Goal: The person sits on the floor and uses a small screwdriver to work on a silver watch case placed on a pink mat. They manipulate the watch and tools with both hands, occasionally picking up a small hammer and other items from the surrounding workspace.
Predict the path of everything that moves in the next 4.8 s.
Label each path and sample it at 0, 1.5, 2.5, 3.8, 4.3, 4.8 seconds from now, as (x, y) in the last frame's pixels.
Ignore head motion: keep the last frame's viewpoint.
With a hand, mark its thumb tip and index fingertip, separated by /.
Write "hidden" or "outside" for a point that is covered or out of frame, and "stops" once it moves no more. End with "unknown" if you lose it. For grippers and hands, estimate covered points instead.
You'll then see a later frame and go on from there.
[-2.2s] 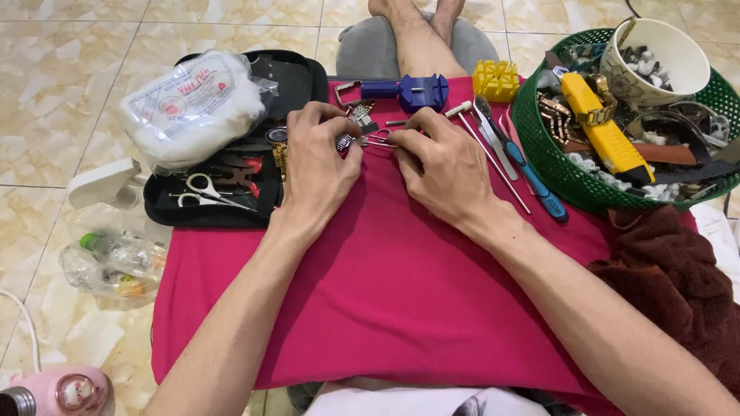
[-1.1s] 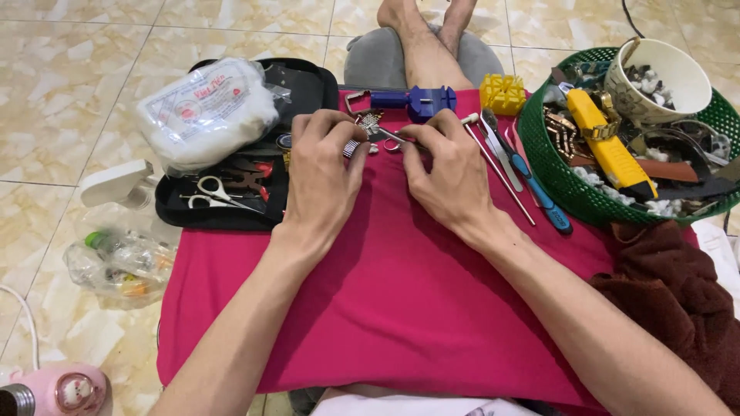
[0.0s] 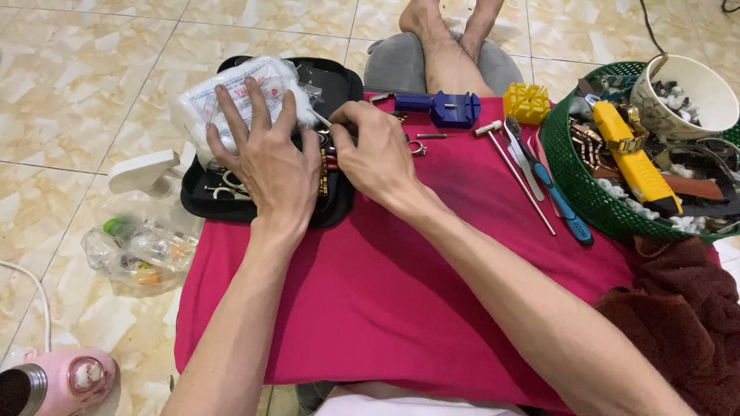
metal tweezers: (325, 121) (369, 133) (393, 128) (395, 129) (381, 148) (383, 151)
small cotton wad: hidden (344, 119) (370, 137) (357, 132) (358, 132) (363, 138)
left hand: (308, 128)/(292, 94) (342, 129)/(326, 87) (364, 131)/(376, 121) (368, 136)/(354, 114) (367, 138)/(337, 120) (365, 145)/(340, 136)
right hand: (337, 127)/(331, 126) (379, 139)/(371, 137) (404, 134)/(395, 129) (406, 139)/(397, 132) (392, 156)/(386, 148) (395, 157)/(389, 153)

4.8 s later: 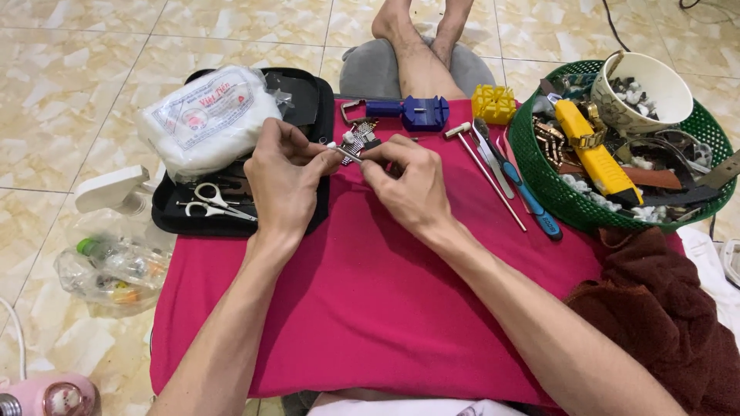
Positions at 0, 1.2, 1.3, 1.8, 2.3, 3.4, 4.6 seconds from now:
metal tweezers: (353, 157) (310, 139) (293, 142) (191, 178) (181, 187) stops
small cotton wad: (332, 146) (289, 127) (271, 129) (154, 170) (150, 183) (145, 181) (144, 177)
spray bottle with white trigger head: (118, 198) (118, 198) (118, 198) (115, 191) (115, 189) (117, 175) (122, 171)
left hand: (335, 152)/(309, 145) (175, 122)/(175, 137) (135, 140)/(111, 144) (158, 178)/(50, 204) (151, 184)/(76, 182) (166, 189)/(94, 143) (163, 182)/(105, 141)
right hand: (366, 163)/(359, 159) (326, 150)/(320, 145) (310, 150)/(301, 143) (216, 185)/(208, 185) (202, 192)/(203, 191) (198, 195)/(199, 195) (201, 192)/(196, 188)

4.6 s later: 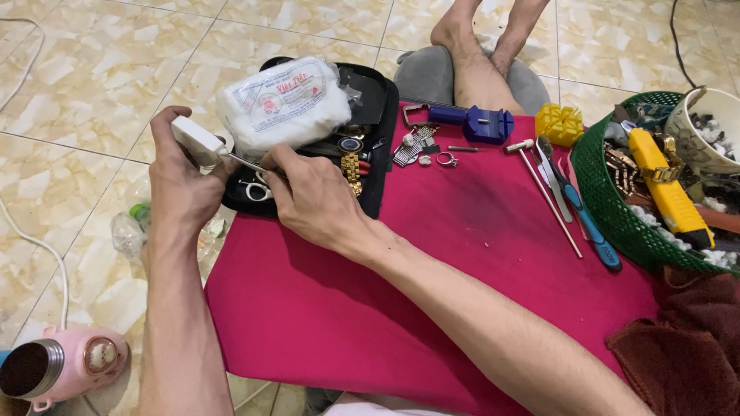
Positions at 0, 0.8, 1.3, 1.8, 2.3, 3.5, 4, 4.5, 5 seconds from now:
metal tweezers: (251, 165) (275, 165) (348, 166) (473, 177) (486, 179) (494, 172) (498, 167) (487, 175) (491, 171)
small cotton wad: (223, 153) (248, 154) (326, 154) (450, 165) (464, 166) (475, 157) (480, 152) (468, 162) (471, 157)
spray bottle with white trigger head: (200, 144) (182, 147) (191, 166) (198, 168) (207, 171) stops
small silver watch case: (445, 158) (445, 158) (445, 158) (445, 158) (445, 158) (454, 163) (463, 162) (458, 168) (465, 167)
left hand: (231, 160)/(187, 115) (214, 150)/(160, 135) (216, 185)/(154, 140) (210, 114)/(207, 97) (384, 133)/(390, 128) (451, 167)/(466, 139) (457, 165)/(456, 155) (465, 168)/(456, 158) (473, 178)/(466, 165)
right hand: (272, 175)/(266, 170) (293, 175)/(294, 174) (366, 178)/(365, 172) (484, 185)/(484, 183) (496, 187)/(496, 186) (507, 181)/(506, 179) (511, 178)/(508, 175) (500, 182)/(496, 180) (504, 179)/(500, 177)

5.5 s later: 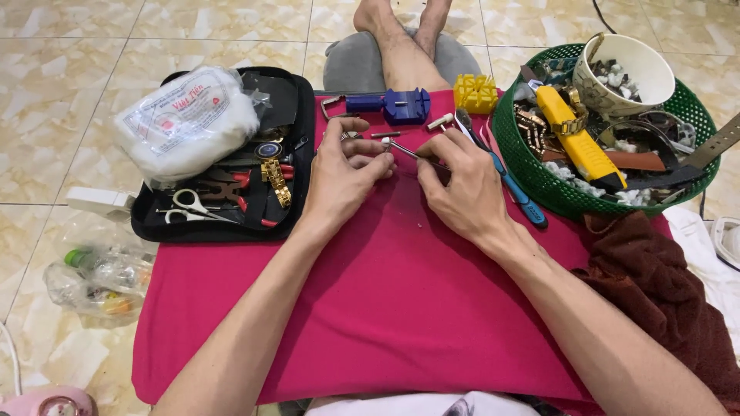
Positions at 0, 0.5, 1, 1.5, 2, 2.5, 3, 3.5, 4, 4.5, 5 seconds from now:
left hand: (388, 160)/(370, 129) (388, 158)/(370, 132) (384, 161)/(364, 132) (384, 154)/(364, 133) (382, 152)/(361, 134) (381, 152)/(359, 132) (382, 151)/(361, 132) (380, 151)/(359, 131) (379, 140)/(359, 130) stops

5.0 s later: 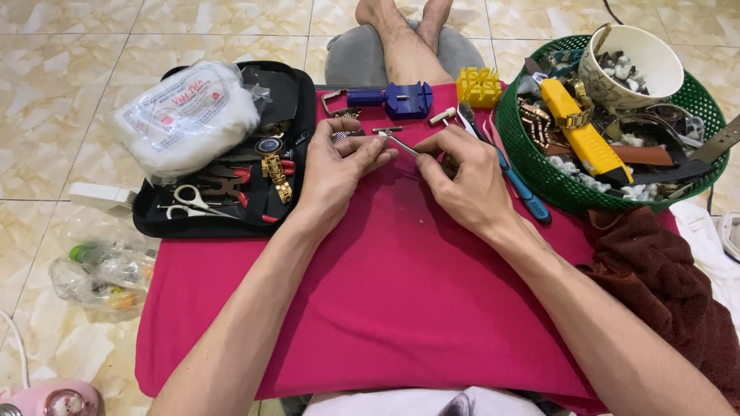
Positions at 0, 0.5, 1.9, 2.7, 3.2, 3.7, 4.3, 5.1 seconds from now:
small silver watch case: (382, 136) (382, 135) (386, 139) (385, 140) (386, 139) (391, 142) stops
left hand: (380, 139)/(360, 123) (378, 139)/(361, 122) (383, 144)/(364, 121) (380, 144)/(363, 122) (380, 144)/(361, 120) (391, 159)/(374, 114) (386, 152)/(381, 120) (388, 150)/(381, 126)
right hand: (424, 154)/(413, 149) (425, 153)/(416, 149) (428, 152)/(420, 148) (421, 154)/(414, 151) (424, 153)/(416, 149) (425, 153)/(418, 151) (435, 153)/(428, 148) (431, 161)/(429, 158)

